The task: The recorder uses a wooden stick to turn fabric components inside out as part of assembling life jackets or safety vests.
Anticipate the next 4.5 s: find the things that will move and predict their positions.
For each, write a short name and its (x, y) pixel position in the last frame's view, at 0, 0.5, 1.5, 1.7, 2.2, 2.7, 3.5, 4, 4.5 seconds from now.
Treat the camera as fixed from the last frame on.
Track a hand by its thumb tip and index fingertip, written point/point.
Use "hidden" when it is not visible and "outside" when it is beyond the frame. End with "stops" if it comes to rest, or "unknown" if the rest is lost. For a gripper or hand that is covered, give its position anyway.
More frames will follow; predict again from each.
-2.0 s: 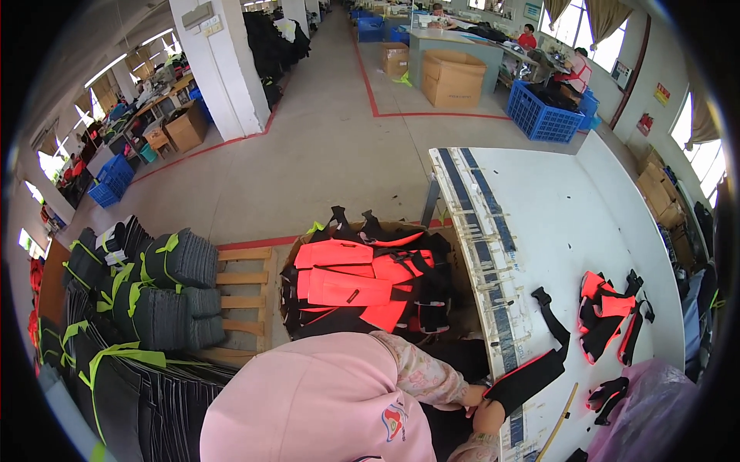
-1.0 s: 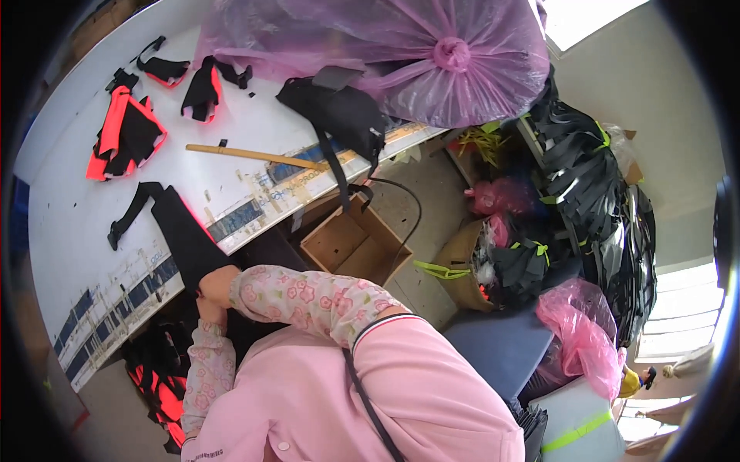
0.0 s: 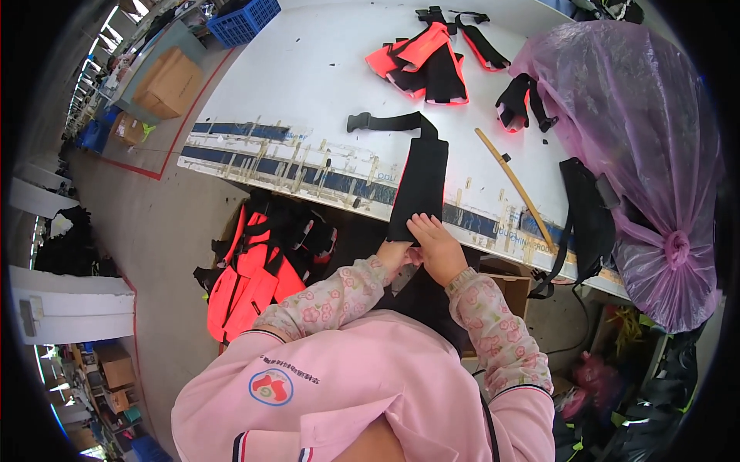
coral and black zip-pocket panel with buckle strap: (420, 191) (417, 187) (415, 186) (448, 190) (435, 235) (400, 232) (363, 178) (389, 193) (390, 199)
long wooden stick: (516, 187) (516, 187) (516, 187) (516, 187) (516, 187) (515, 184) (474, 222) (459, 231) (480, 215)
left hand: (416, 239)/(420, 241) (412, 232)/(416, 236) (426, 237)/(432, 248) (391, 203)/(416, 218) (417, 208)/(424, 195) (399, 197)/(408, 185) (301, 141)/(322, 133) (342, 146)/(359, 139) (373, 163)/(375, 152)
right hand: (423, 250)/(415, 223) (416, 235)/(421, 207) (441, 237)/(433, 219) (467, 234)/(469, 222) (449, 276)/(446, 264) (519, 241)/(521, 223) (539, 270)/(536, 273) (497, 278)/(493, 281) (464, 255)/(458, 264)

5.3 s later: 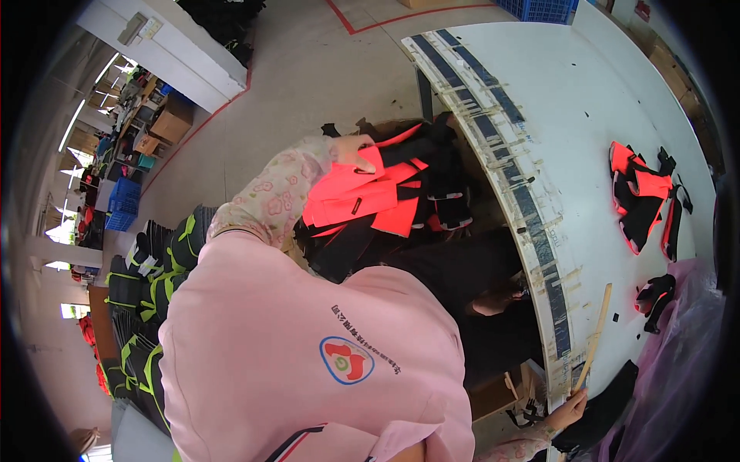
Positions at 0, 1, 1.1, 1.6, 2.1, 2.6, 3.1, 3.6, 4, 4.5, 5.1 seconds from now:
black and coral fabric sleeve with buckle strap: (654, 296) (661, 288) (649, 278) (562, 267) (556, 270) (561, 271) (566, 271) (557, 280) (561, 278) (561, 275) (560, 270)
long wooden stick: (595, 340) (605, 351) (605, 351) (605, 351) (605, 351) (605, 351) (605, 351) (601, 348) (601, 345) (522, 363) (511, 344)
left hand: (373, 176)/(375, 148) (573, 268)/(577, 258) (587, 278)/(591, 262) (529, 273)/(535, 265) (522, 281)/(520, 287) (522, 284)/(525, 298) (524, 296)/(524, 307) (528, 301)/(533, 307) (534, 302)/(538, 317) (532, 303)/(532, 312) (523, 298)/(526, 309)
right hand: (586, 390)/(574, 392) (646, 307)/(652, 296) (635, 306)/(643, 290) (539, 306)/(556, 290) (530, 305)/(546, 299) (530, 307)/(555, 292) (542, 265)/(575, 257) (579, 390)/(594, 379) (586, 394)/(591, 390) (495, 427)/(493, 420) (485, 400)/(470, 405)

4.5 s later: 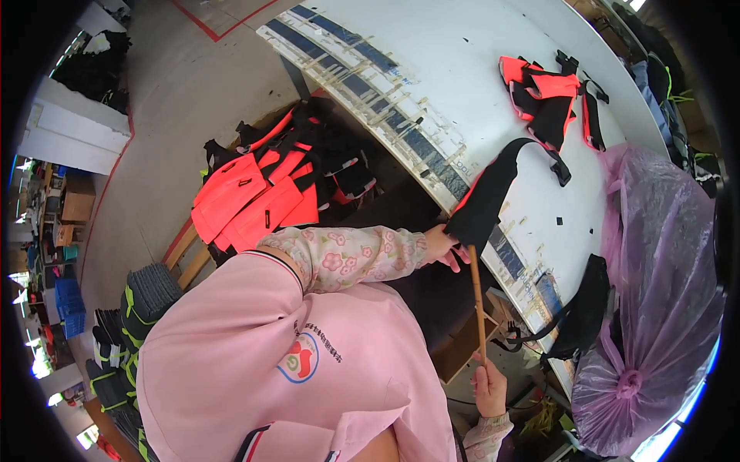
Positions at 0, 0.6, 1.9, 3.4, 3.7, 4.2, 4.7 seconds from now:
black and coral fabric sleeve with buckle strap: (483, 202) (480, 198) (478, 206) (486, 213) (483, 209) (488, 149) (479, 194)
long wooden stick: (479, 300) (460, 287) (466, 257) (467, 264) (467, 270) (549, 261) (569, 270)
gray foam padding insert: (611, 303) (611, 303) (611, 303) (611, 303) (611, 303) (611, 303) (617, 266)
left hand: (466, 238)/(469, 247) (454, 237)/(462, 246) (451, 253)/(460, 258) (461, 248)/(461, 253) (460, 242)/(460, 252) (469, 185)/(471, 199) (454, 233)/(455, 241)
right hand: (483, 368)/(478, 362) (460, 347)/(448, 356) (464, 263)/(452, 267) (460, 265)/(447, 269) (456, 278)/(444, 283) (554, 308)/(561, 304) (618, 288)/(626, 283)

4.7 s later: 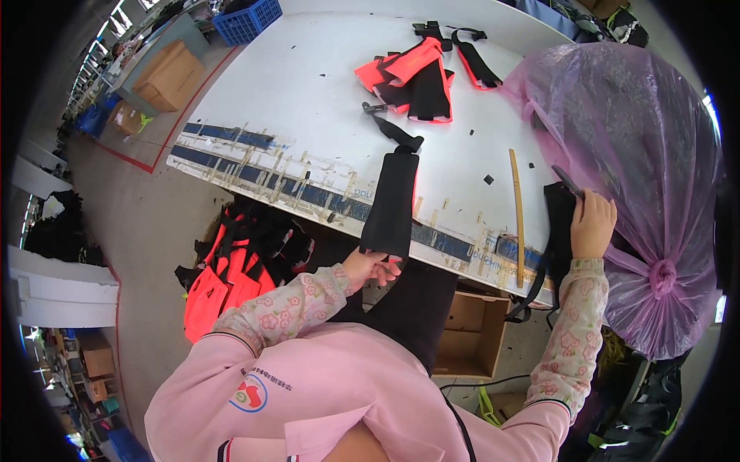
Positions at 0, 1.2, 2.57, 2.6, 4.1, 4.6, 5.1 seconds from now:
black and coral fabric sleeve with buckle strap: (392, 206) (400, 188) (410, 192) (411, 192) (413, 209) (411, 214) (404, 216)
gray foam padding insert: (569, 182) (443, 290) (420, 274) (419, 272) hidden hidden hidden
left hand: (388, 253)/(395, 258) (403, 227)/(413, 234) (412, 235)/(423, 238) (414, 237)/(425, 240) (421, 262)/(431, 259) (406, 263)/(414, 259) (407, 287)/(407, 271)
right hand: (583, 202)/(588, 191) (483, 331)/(488, 321) (449, 317)/(427, 292) (449, 314)/(428, 288) (423, 268)/(424, 262) (401, 276)/(406, 276) (393, 274)/(397, 278)

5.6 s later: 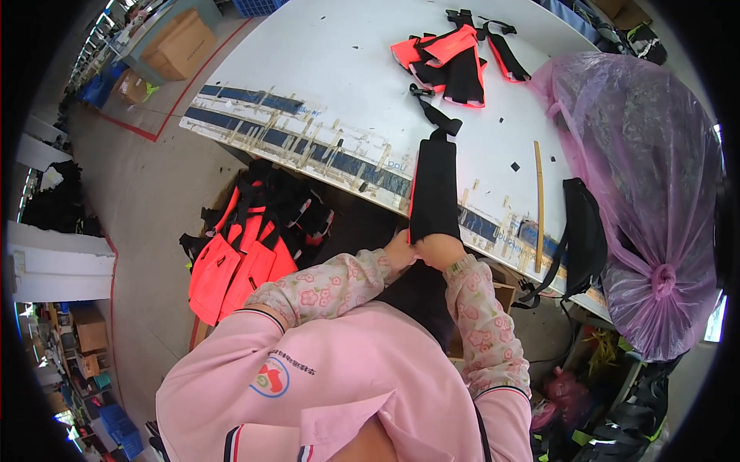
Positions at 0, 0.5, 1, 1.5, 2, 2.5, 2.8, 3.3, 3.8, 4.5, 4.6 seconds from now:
black and coral fabric sleeve with buckle strap: (435, 191) (431, 185) (426, 180) (426, 179) (420, 193) (372, 206) (237, 252) (211, 242) hidden hidden hidden
left hand: (423, 241)/(429, 236) (422, 236)/(428, 241) (418, 227)/(421, 233) (403, 206)/(413, 222) (412, 235)/(408, 241) (334, 246)/(336, 243) (209, 283)/(205, 285) (174, 241)/(169, 241) (256, 119)/(258, 108) (460, 101)/(454, 71) (458, 103)/(452, 74)
right hand: (414, 245)/(420, 245) (407, 242)/(414, 248) (425, 236)/(416, 207) (418, 236)/(416, 214) (404, 185)/(424, 153) (475, 165)/(468, 158) (484, 190)/(475, 187) (480, 193)/(472, 189) (473, 197)/(466, 196) (514, 101)/(514, 95) (505, 82)/(507, 74)

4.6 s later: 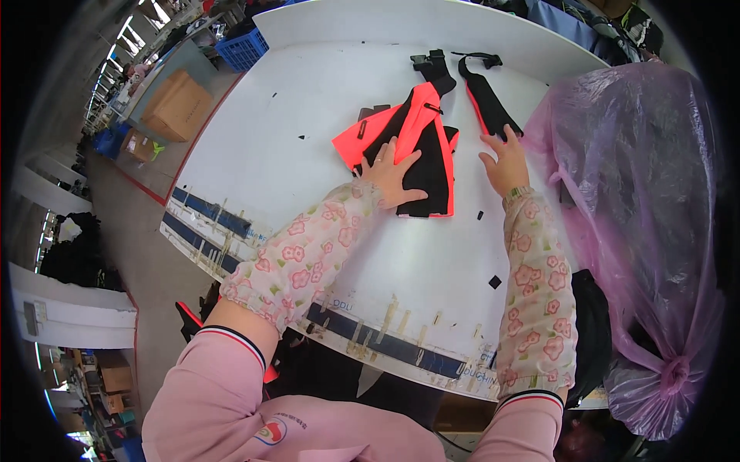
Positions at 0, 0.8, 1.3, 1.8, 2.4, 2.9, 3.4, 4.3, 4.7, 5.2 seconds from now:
black and coral fabric sleeve with buckle strap: (491, 110) (420, 308) (414, 308) (409, 317) (408, 324) (412, 322) (415, 324) (423, 325) (416, 318) (419, 319)
long wooden stick: (526, 323) (526, 323) (526, 323) (526, 323) (526, 323) (526, 323) (526, 323) (527, 313) (520, 323) (432, 435)
left hand: (424, 198)/(415, 154) (386, 335)/(402, 285) (380, 361)/(383, 332) (388, 372)/(395, 365) (380, 359)/(390, 364) (391, 362)/(401, 362) (395, 361)/(410, 363) (403, 369)/(418, 371) stops
right hand: (486, 152)/(488, 139) (419, 372)/(430, 341) (419, 368)/(424, 347) (402, 376)/(415, 365) (401, 382)/(406, 372) (403, 382)/(407, 371) (403, 382)/(417, 355) (522, 357)/(528, 354) (518, 374)/(525, 364) outside

